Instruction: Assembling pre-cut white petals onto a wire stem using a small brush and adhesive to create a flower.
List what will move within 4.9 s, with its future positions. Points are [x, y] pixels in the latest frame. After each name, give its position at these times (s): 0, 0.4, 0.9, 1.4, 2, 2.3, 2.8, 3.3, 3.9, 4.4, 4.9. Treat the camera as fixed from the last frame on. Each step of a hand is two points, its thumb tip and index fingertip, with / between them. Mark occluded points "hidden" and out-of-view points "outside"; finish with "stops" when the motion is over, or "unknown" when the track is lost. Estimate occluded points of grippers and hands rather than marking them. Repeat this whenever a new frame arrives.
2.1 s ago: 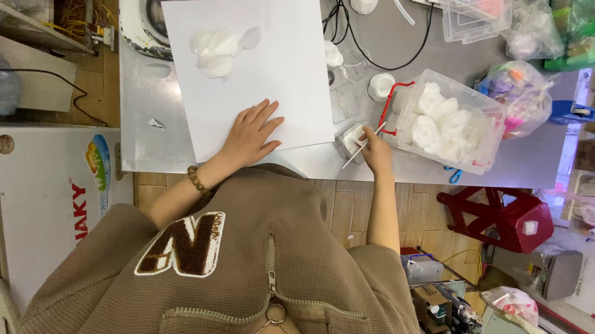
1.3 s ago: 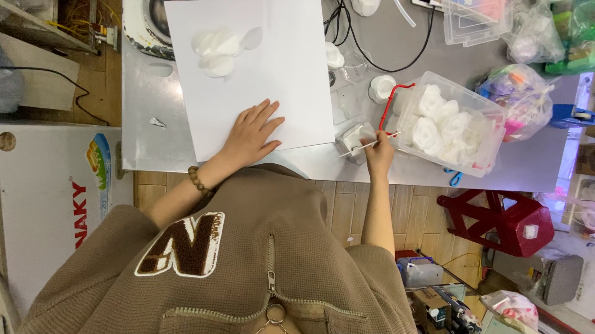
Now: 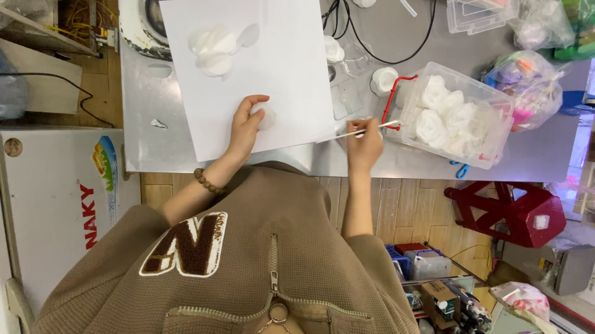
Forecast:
small white brush: [358, 132] [378, 151] [376, 153] [356, 151] [339, 161] [338, 160] [339, 165] [336, 164] [337, 169] [330, 170] [330, 170]
white petal stack: [264, 116] [265, 117] [264, 118] [300, 127] [310, 156] [311, 152] [307, 153] [309, 154] [309, 149] [311, 142] [312, 143]
left hand: [262, 113]/[268, 100] [262, 110]/[268, 101] [262, 110]/[268, 102] [298, 123]/[305, 116] [307, 146]/[326, 147] [307, 165]/[314, 134] [301, 174]/[293, 158] [305, 172]/[299, 157] [301, 162]/[297, 154] [297, 145]/[291, 140] [300, 143]/[294, 139]
right hand: [348, 122]/[361, 127] [371, 145]/[379, 149] [373, 146]/[379, 148] [343, 138]/[362, 141] [331, 150]/[312, 139] [325, 156]/[312, 147] [322, 155]/[311, 148] [319, 163]/[312, 152] [318, 163]/[317, 151] [308, 150]/[319, 137] [312, 148]/[322, 140]

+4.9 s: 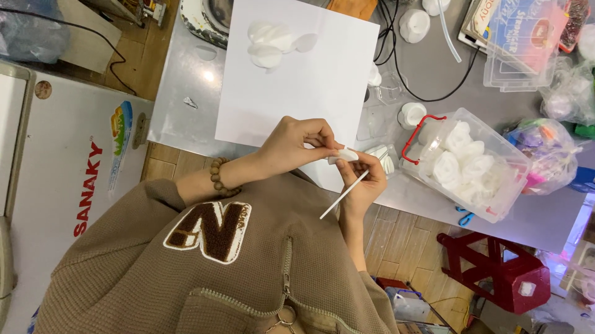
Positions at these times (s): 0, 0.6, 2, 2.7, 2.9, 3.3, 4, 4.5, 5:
small white brush: [353, 185] [354, 184] [335, 185] [345, 180] [347, 179] [355, 179] [374, 176] [379, 173] [373, 174]
white petal stack: [344, 155] [337, 157] [338, 139] [340, 143] [338, 150] [338, 154] [342, 152] [340, 149] [335, 148]
left hand: [335, 152]/[331, 147] [333, 151]/[324, 146] [329, 133]/[316, 128] [330, 138]/[317, 134] [330, 141]/[318, 136] [332, 146]/[319, 142] [334, 159]/[331, 148] [336, 167]/[346, 136] [334, 161]/[348, 138]
right hand: [340, 160]/[352, 154] [345, 153]/[346, 155] [327, 151]/[318, 153] [338, 149]/[324, 139] [341, 147]/[328, 146] [349, 147]/[338, 159] [363, 148]/[338, 137] [364, 148]/[331, 134] [361, 147]/[330, 131]

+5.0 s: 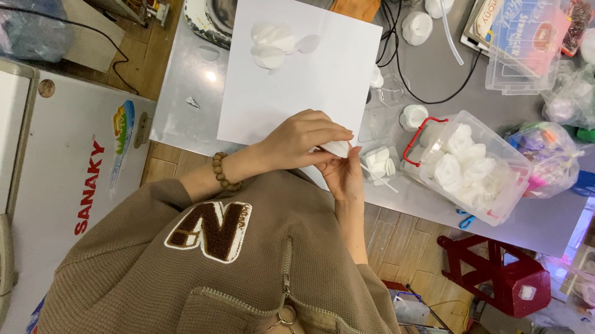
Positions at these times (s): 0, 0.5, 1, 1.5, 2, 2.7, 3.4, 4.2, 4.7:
small white brush: [374, 173] [358, 173] [364, 174] [357, 172] [371, 178] [383, 181] [383, 183] [374, 186] [362, 192]
white petal stack: [337, 148] [339, 157] [340, 169] [330, 155] [316, 113] [298, 59] stops
white petal: hidden hidden hidden hidden hidden hidden hidden [360, 161] [335, 176]
left hand: [335, 160]/[349, 138] [335, 176]/[353, 150] [330, 176]/[351, 155] [327, 166]/[346, 145] [314, 96]/[318, 59] [311, 162]/[323, 149] [310, 158]/[319, 147] [349, 163]/[365, 145] [335, 185]/[362, 170]
right hand: [363, 147]/[331, 130] [361, 165]/[333, 132] [359, 178]/[335, 145] [358, 169]/[326, 134] [362, 155]/[356, 140] [381, 176]/[386, 168] [379, 177]/[383, 172] [364, 164]/[372, 164] [356, 178]/[342, 153]

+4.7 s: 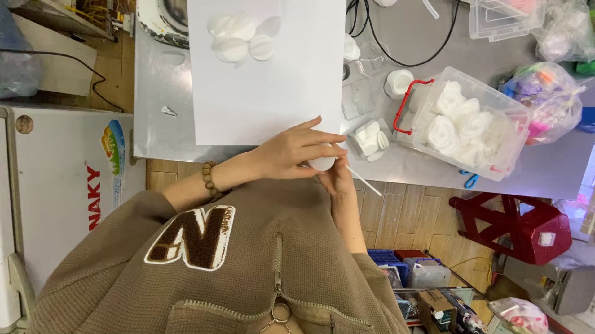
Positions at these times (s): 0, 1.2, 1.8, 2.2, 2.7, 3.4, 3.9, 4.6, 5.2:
small white brush: [353, 172] [342, 172] [336, 167] [331, 167] [332, 167] [343, 166] [345, 166] [327, 173] [320, 166]
white petal: [322, 161] [327, 141] [327, 134] [322, 133] [321, 136] [320, 145] [321, 140] [319, 131] [293, 98]
left hand: [321, 169]/[344, 150] [315, 145]/[305, 134] [317, 138]/[323, 120] [314, 133]/[318, 120] [313, 133]/[315, 128] [315, 139]/[310, 124] [314, 136]/[307, 124] [309, 128]/[295, 121] [283, 95]/[271, 90]
right hand: [345, 159]/[327, 136] [325, 149]/[333, 139] [325, 143]/[342, 124] [322, 142]/[338, 122] [326, 139]/[336, 124] [329, 135]/[340, 120] [335, 135]/[324, 142] [316, 138]/[308, 148] [305, 138]/[293, 139]

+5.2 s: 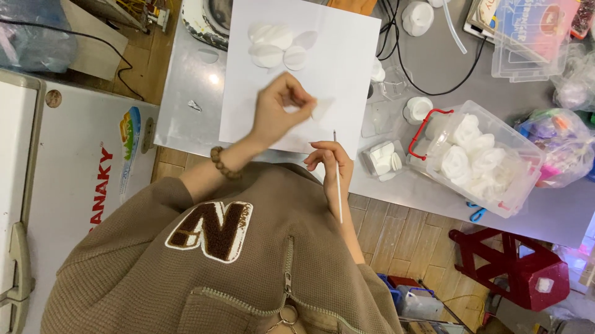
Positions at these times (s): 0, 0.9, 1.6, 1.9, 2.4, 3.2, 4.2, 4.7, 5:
small white brush: [337, 177] [382, 172] [380, 169] [380, 169] [380, 169] [379, 170] [362, 175] [371, 182] [367, 186]
white petal: [322, 109] [269, 56] stops
white petal: hidden hidden hidden hidden hidden hidden [359, 149] [344, 164] [341, 163]
left hand: [313, 105]/[302, 98] [281, 85]/[280, 83] [288, 94]/[286, 96] [289, 95]/[287, 96] [289, 96]/[288, 97] [290, 96]/[290, 97] [345, 164]/[348, 151] [336, 172]/[329, 166] [331, 181]/[327, 170]
right hand: [328, 148]/[314, 148] [381, 160]/[386, 156] [380, 158]/[384, 154] [376, 158]/[380, 155] [377, 158]/[380, 154] [378, 157]/[380, 154] [365, 151]/[374, 145] [363, 175]/[341, 155] [347, 173]/[343, 158]

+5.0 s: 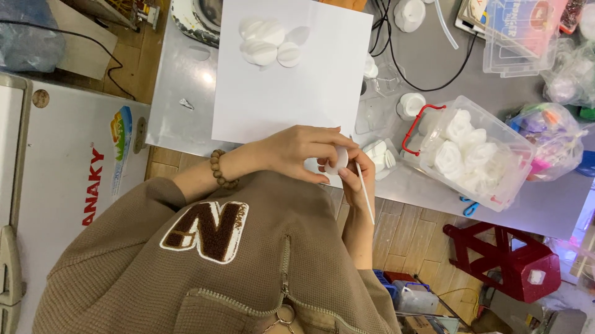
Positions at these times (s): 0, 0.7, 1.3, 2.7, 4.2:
white petal: [337, 161] [342, 156] [343, 143] [337, 164] [338, 163]
left hand: [327, 178]/[322, 167] [331, 168]/[331, 158] [333, 152]/[331, 136] [325, 177]/[329, 160] [328, 175]/[339, 156]
right hand: [343, 170]/[338, 155] [349, 169]/[355, 155] [340, 153]/[357, 154] [350, 168]/[336, 156] [354, 168]/[340, 157]

